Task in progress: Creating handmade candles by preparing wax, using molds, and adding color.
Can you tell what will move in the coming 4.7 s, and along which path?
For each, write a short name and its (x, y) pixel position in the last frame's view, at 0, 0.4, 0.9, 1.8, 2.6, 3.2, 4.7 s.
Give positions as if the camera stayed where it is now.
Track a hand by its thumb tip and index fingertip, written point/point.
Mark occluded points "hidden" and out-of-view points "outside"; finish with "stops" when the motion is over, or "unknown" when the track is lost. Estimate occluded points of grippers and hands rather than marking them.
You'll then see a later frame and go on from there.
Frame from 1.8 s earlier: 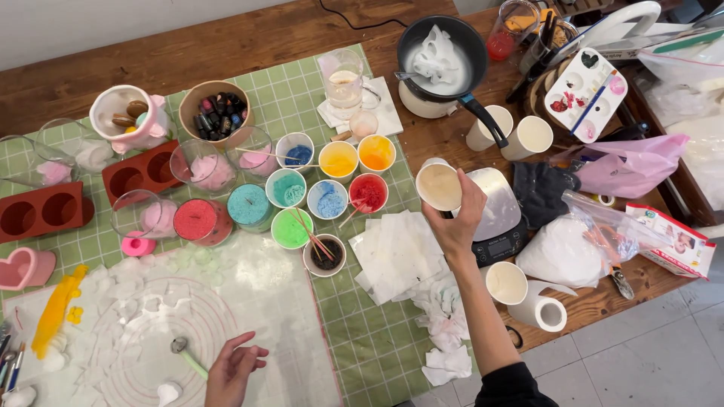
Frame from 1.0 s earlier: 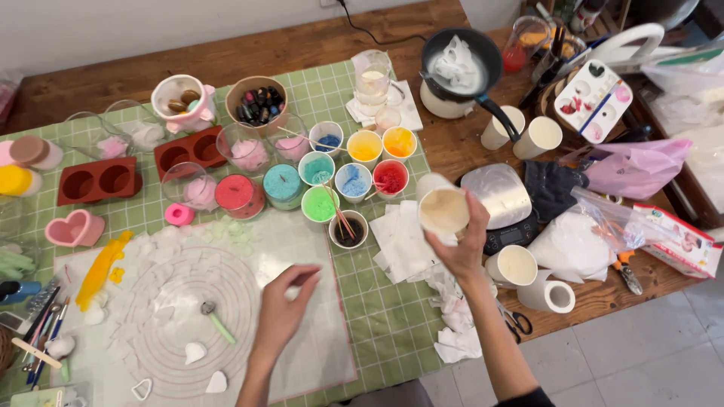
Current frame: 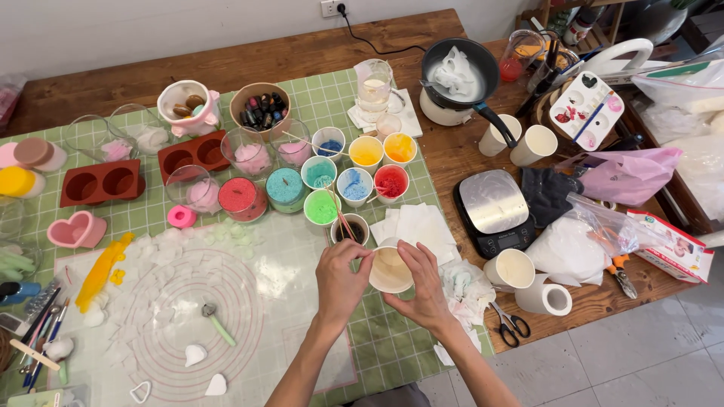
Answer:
paper cup with beige wax: (390, 269) (390, 268) (423, 242) (421, 168) (428, 179) stops
white paper cup: (500, 135) (500, 135) (500, 135) (500, 135) (500, 135) (500, 135) (479, 145)
left hand: (372, 255)/(367, 254) (375, 259)/(371, 259) (357, 275)/(360, 282) (366, 291)/(365, 290) (386, 265)/(385, 272) (363, 301)/(360, 282) (359, 324)/(360, 312)
right hand: (386, 293)/(400, 248) (386, 291)/(399, 246) (409, 259)/(440, 219) (410, 180)/(442, 152) (429, 252)/(432, 235) (505, 151)/(509, 136) (474, 160)/(477, 163)

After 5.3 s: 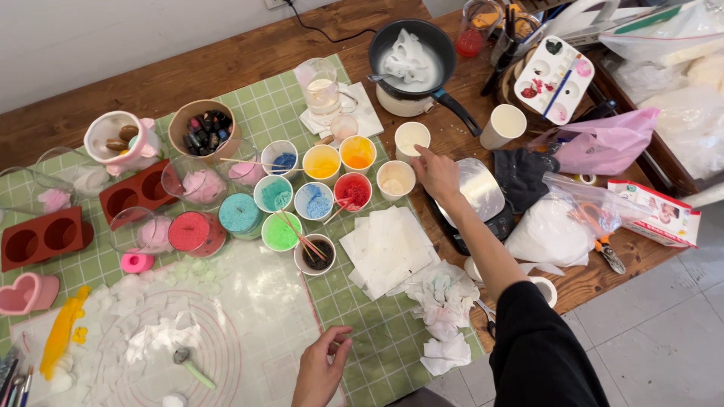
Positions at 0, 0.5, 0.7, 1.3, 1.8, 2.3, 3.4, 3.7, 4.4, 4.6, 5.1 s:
white paper cup: (505, 125) (505, 125) (505, 125) (502, 131) (500, 171) (324, 370) (321, 334) (322, 317) stops
left hand: (350, 343)/(349, 331) (322, 339)/(322, 329) (305, 349)/(306, 337) (289, 373)/(288, 360) (306, 349)/(306, 338) (345, 392)/(314, 330) (339, 357)/(299, 305) (337, 336)/(297, 290) (319, 341)/(270, 308) (292, 342)/(246, 320) (287, 337)/(255, 317)
right hand: (412, 159)/(414, 149) (386, 263)/(383, 256) (394, 269)/(394, 263) (478, 156)/(505, 132) (481, 207)/(493, 186) (343, 386)/(338, 379) (336, 343)/(335, 302) (342, 337)/(345, 288) (376, 135)/(378, 122) (370, 103)/(372, 94) (361, 93)/(363, 93)

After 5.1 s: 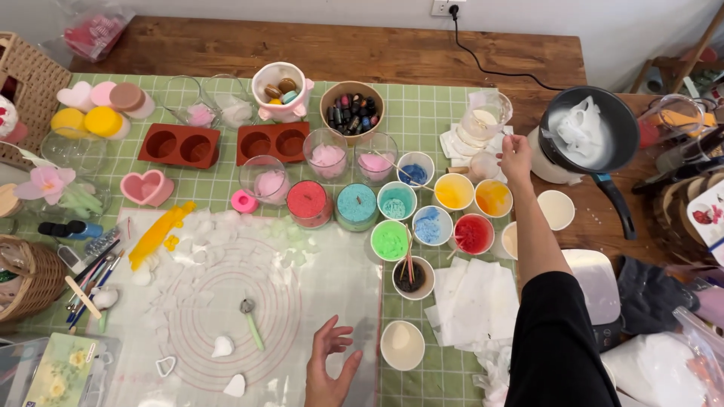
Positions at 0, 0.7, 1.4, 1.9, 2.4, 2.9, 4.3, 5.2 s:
glass measuring pitcher: (482, 119) (472, 113) (529, 133) (530, 359) outside outside outside outside
left hand: (359, 353)/(335, 318) (357, 353)/(338, 320) (362, 361)/(347, 325) (345, 361)/(339, 329) (334, 367)/(331, 338) (333, 374)/(330, 347) (324, 374)/(320, 347) (323, 374)/(319, 348)
right hand: (505, 136)/(505, 136) (496, 121)/(495, 126) (580, 137)/(571, 144) (599, 344)/(592, 344) (549, 400)/(547, 401) (489, 390)/(495, 390) (482, 383)/(491, 382) (483, 380)/(493, 382)

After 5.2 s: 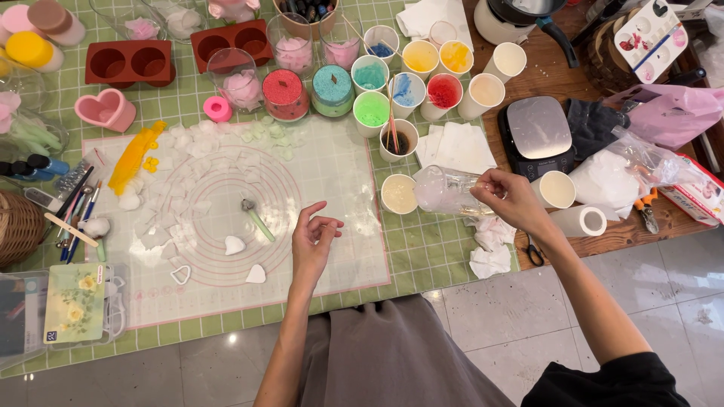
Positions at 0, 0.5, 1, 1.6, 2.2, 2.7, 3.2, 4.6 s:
glass measuring pitcher: (449, 191) (451, 190) (455, 191) (442, 195) (439, 193) (464, 180) (465, 152) (464, 164)
left hand: (334, 223)/(326, 205) (334, 223)/(325, 204) (335, 224)/(327, 205) (336, 224)/(327, 205) (334, 224)/(325, 206) (336, 222)/(327, 205) (348, 217)/(339, 200) (199, 269)/(198, 257)
right hand: (473, 191)/(481, 193) (485, 188)/(485, 193) (489, 188)/(490, 193) (464, 194)/(475, 195) (466, 192)/(473, 195) (502, 182)/(504, 188) (493, 170)/(496, 179) (296, 236)/(292, 237)

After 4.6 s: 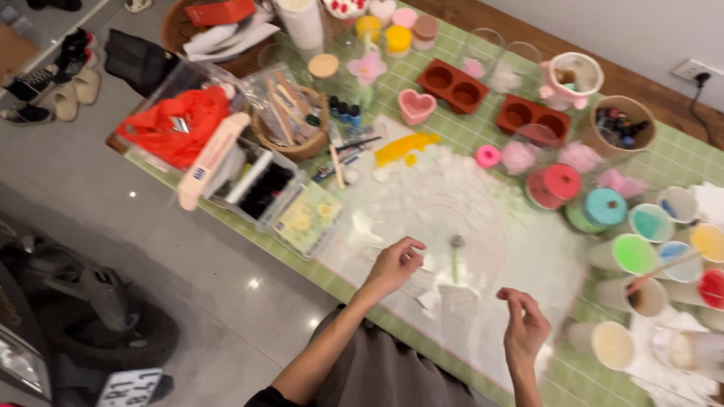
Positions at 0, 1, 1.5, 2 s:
left hand: (420, 259)/(423, 250) (245, 202)/(248, 187) (266, 197)/(270, 189) (287, 193)/(285, 186)
right hand: (514, 296)/(506, 293) (268, 219)/(265, 200) (300, 235)/(298, 224) (301, 235)/(301, 225)

